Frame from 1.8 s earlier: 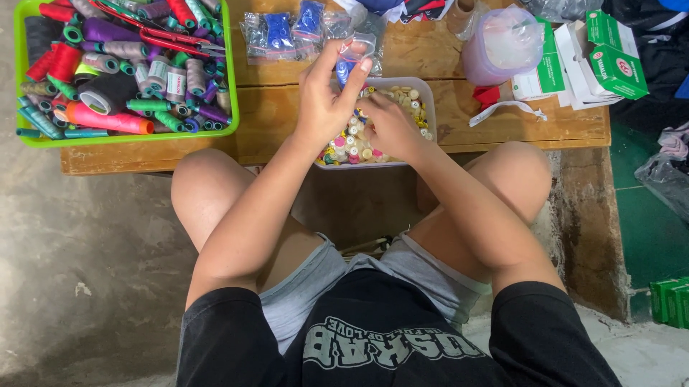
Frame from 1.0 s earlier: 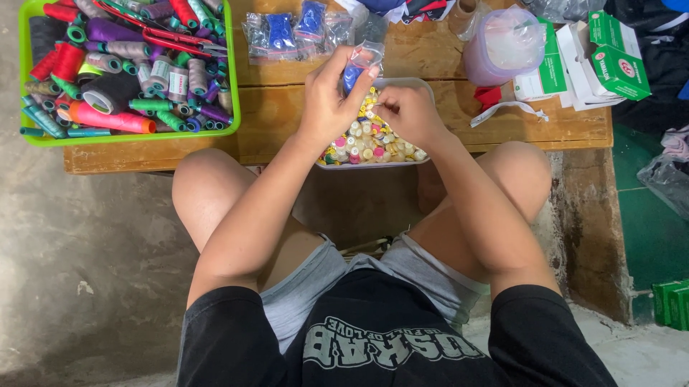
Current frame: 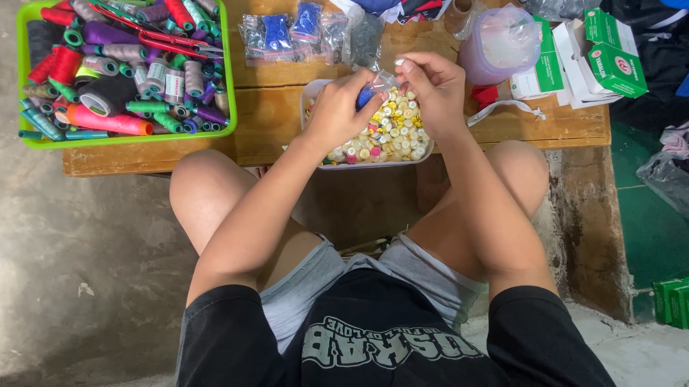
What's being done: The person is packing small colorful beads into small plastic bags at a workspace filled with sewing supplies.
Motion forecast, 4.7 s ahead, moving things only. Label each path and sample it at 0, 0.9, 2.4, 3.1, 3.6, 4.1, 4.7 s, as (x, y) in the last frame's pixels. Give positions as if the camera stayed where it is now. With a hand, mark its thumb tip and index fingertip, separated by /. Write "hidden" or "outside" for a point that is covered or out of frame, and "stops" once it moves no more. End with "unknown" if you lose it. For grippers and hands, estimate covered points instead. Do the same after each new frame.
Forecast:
small clear bag of blue buttons: (371, 90) (369, 93) (339, 68) (343, 68) (360, 83) (374, 84) (370, 81)
white button: (399, 63) (388, 78) hidden hidden hidden hidden hidden
blue button: hidden hidden hidden (381, 91) (395, 72) (397, 76) (411, 65)
left hand: (382, 96)/(372, 87) (381, 97)/(372, 88) (365, 63)/(343, 63) (367, 65)/(347, 60) (382, 95)/(369, 67) (392, 95)/(383, 78) (384, 89)/(388, 86)
right hand: (404, 65)/(398, 59) (394, 76)/(386, 69) (366, 121)/(372, 127) (377, 97)/(381, 90) (391, 79)/(397, 70) (392, 81)/(398, 77) (405, 66)/(410, 64)

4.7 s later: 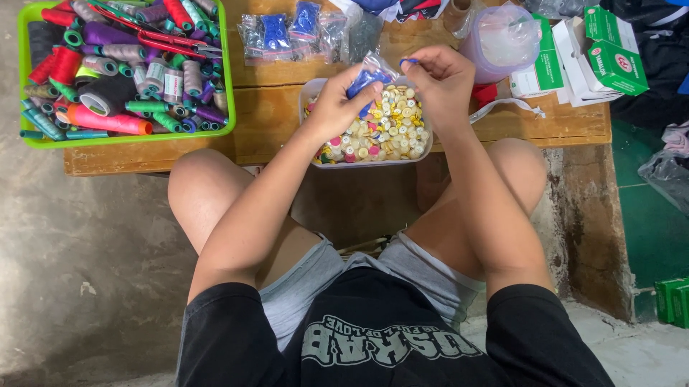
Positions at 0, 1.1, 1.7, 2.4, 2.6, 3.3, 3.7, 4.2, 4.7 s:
blue button: (408, 62) (391, 89) hidden hidden hidden hidden hidden hidden hidden
left hand: (381, 86)/(385, 83) (388, 98)/(394, 86) (369, 71)/(379, 89) (370, 73)/(372, 73) (370, 72)/(371, 74) (379, 80)/(376, 78) stops
right hand: (403, 63)/(407, 61) (395, 80)/(382, 74) (399, 86)/(392, 91) (390, 123)/(394, 129) (392, 125)/(392, 130) (402, 67)/(398, 67) (393, 120)/(393, 127) (401, 121)/(405, 131) (391, 129)/(388, 137)

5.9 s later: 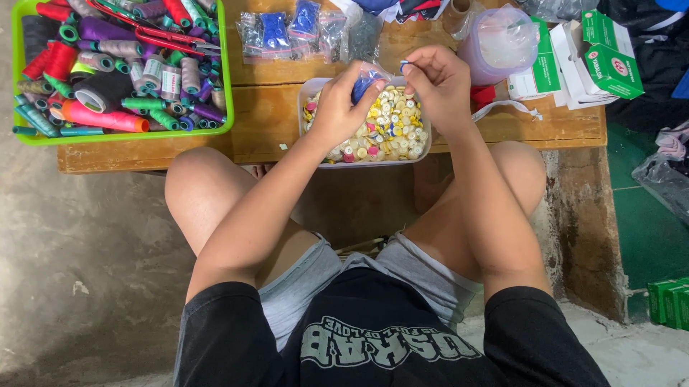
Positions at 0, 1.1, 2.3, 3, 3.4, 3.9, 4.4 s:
blue button: (404, 65) (397, 85) hidden hidden hidden hidden hidden
left hand: (382, 83)/(373, 83) (384, 88)/(378, 82) (378, 83)/(370, 77) (375, 76)/(365, 76) stops
right hand: (404, 67)/(408, 63) (405, 84)/(397, 84) (382, 120)/(383, 135) (370, 126)/(374, 128) (379, 107)/(379, 115) (373, 92)/(370, 93) (367, 93)/(362, 89)

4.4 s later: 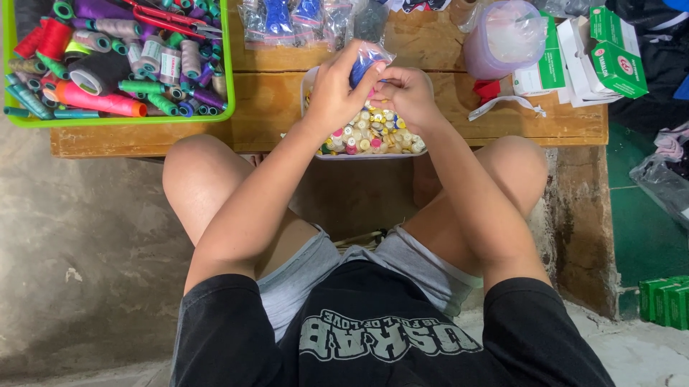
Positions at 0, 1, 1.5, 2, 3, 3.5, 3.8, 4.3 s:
small clear bag of blue buttons: (366, 62) (366, 65) (367, 67) (366, 69) (381, 90) (393, 106) (392, 104) (382, 91)
few blue buttons: hidden (380, 106) hidden hidden (437, 75) (415, 77) (409, 75) hidden
left hand: (381, 63)/(375, 61) (381, 67)/(370, 64) (382, 69)/(371, 65) (384, 68)/(376, 64) (397, 93)/(393, 84) (407, 109)/(405, 99) (406, 108)/(405, 88) (394, 93)/(393, 86)
right hand: (372, 83)/(367, 80) (367, 111)/(363, 117) (371, 114)/(376, 123) (376, 78)/(372, 80) (435, 63)/(429, 53) (418, 79)/(406, 65) (415, 81)/(400, 68) (409, 84)/(382, 67)

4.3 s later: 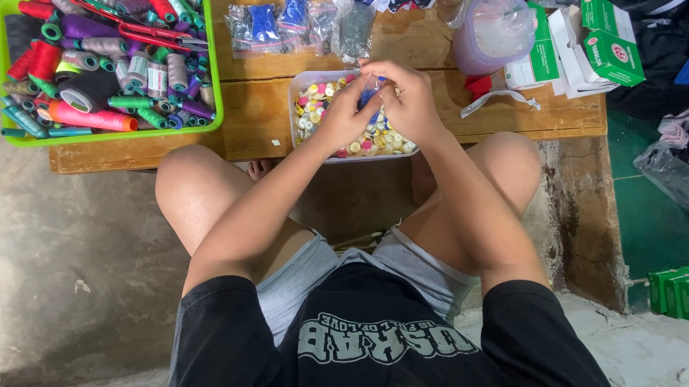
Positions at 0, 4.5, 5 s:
small clear bag of blue buttons: (368, 94) (363, 111) (353, 97)
left hand: (380, 95)/(379, 87) (389, 104)/(390, 105) (377, 87)/(375, 92)

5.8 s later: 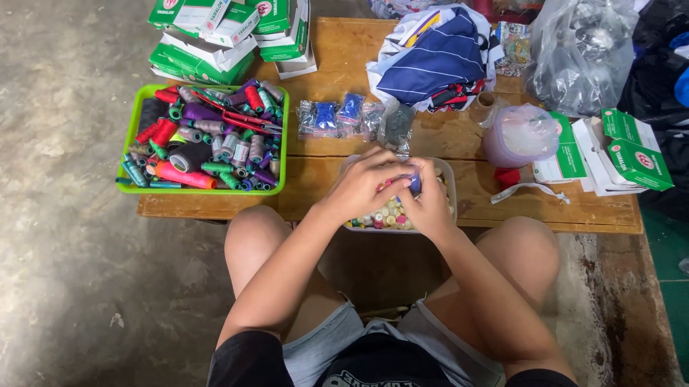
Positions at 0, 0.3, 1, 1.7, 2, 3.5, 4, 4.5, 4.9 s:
small clear bag of blue buttons: (409, 183) (403, 180) (406, 176) (411, 182) (405, 179) (412, 180) (481, 170) (502, 185) (479, 184)
left hand: (405, 179)/(407, 179) (395, 178)/(399, 181) (416, 188)/(417, 167) (414, 183)/(420, 174) (411, 185)/(416, 177) (412, 182)/(400, 182) (411, 181)/(418, 176) (418, 204)/(421, 198) (419, 195)/(420, 195)
right hand: (398, 184)/(405, 164) (394, 188)/(406, 153) (422, 174)/(423, 170) (420, 175)/(420, 171) (413, 178)/(416, 179) (405, 194)/(409, 174) (466, 175)/(473, 156) (486, 180)/(499, 169) (462, 181)/(476, 169)

